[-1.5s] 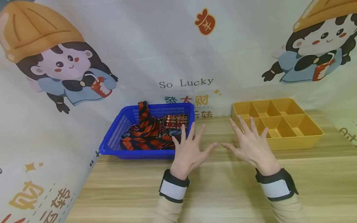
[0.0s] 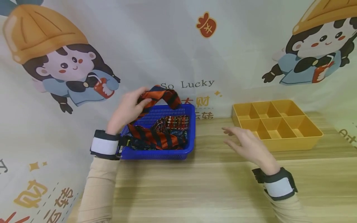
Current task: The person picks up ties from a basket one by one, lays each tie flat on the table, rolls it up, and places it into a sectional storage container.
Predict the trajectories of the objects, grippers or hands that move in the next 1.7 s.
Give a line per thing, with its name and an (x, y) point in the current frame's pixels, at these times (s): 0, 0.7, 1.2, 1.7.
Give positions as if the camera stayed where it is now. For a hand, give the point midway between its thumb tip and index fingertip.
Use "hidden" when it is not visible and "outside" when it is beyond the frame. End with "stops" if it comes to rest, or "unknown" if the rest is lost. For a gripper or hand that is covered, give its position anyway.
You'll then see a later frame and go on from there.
orange and navy striped tie: (152, 121) (223, 137) (253, 118) (234, 154)
left hand: (152, 98) (195, 141) (179, 131) (152, 159)
right hand: (215, 133) (231, 127) (301, 98) (302, 131)

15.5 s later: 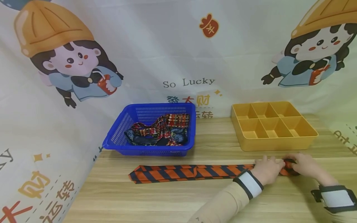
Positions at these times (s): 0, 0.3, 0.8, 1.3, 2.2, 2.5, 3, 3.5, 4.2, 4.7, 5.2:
orange and navy striped tie: (215, 172) (215, 172) (213, 172) (212, 172) (207, 171) (206, 172) (203, 172) (201, 172) stops
left hand: (270, 166) (269, 166) (272, 166) (267, 173) (259, 171) (254, 171) (250, 167) (247, 170) (254, 165) (252, 166) (247, 166)
right hand: (274, 157) (278, 158) (278, 160) (276, 158) (268, 158) (267, 158) (261, 161) (260, 160) (255, 159) (254, 165) (249, 163)

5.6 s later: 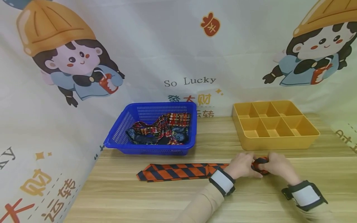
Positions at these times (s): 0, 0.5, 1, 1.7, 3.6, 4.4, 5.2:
left hand: (249, 164) (247, 163) (246, 163) (247, 162) (242, 162) (239, 161) (239, 165)
right hand: (252, 160) (248, 162) (246, 162) (244, 160) (241, 159) (235, 161) (239, 164)

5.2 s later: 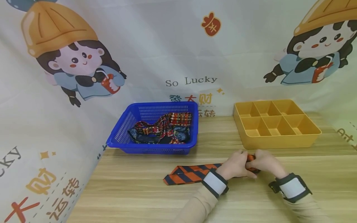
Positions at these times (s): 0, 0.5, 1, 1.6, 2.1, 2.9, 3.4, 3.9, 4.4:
orange and navy striped tie: (204, 171) (205, 169) (232, 171) (243, 172) (229, 171) (224, 172) (236, 169) (225, 172) (226, 173)
left hand: (241, 164) (237, 162) (222, 165) (240, 163) (205, 167) (212, 164) (227, 166) (203, 170) (212, 163)
right hand: (241, 163) (239, 161) (246, 160) (241, 161) (235, 163) (230, 160) (229, 160) (231, 160) (232, 158)

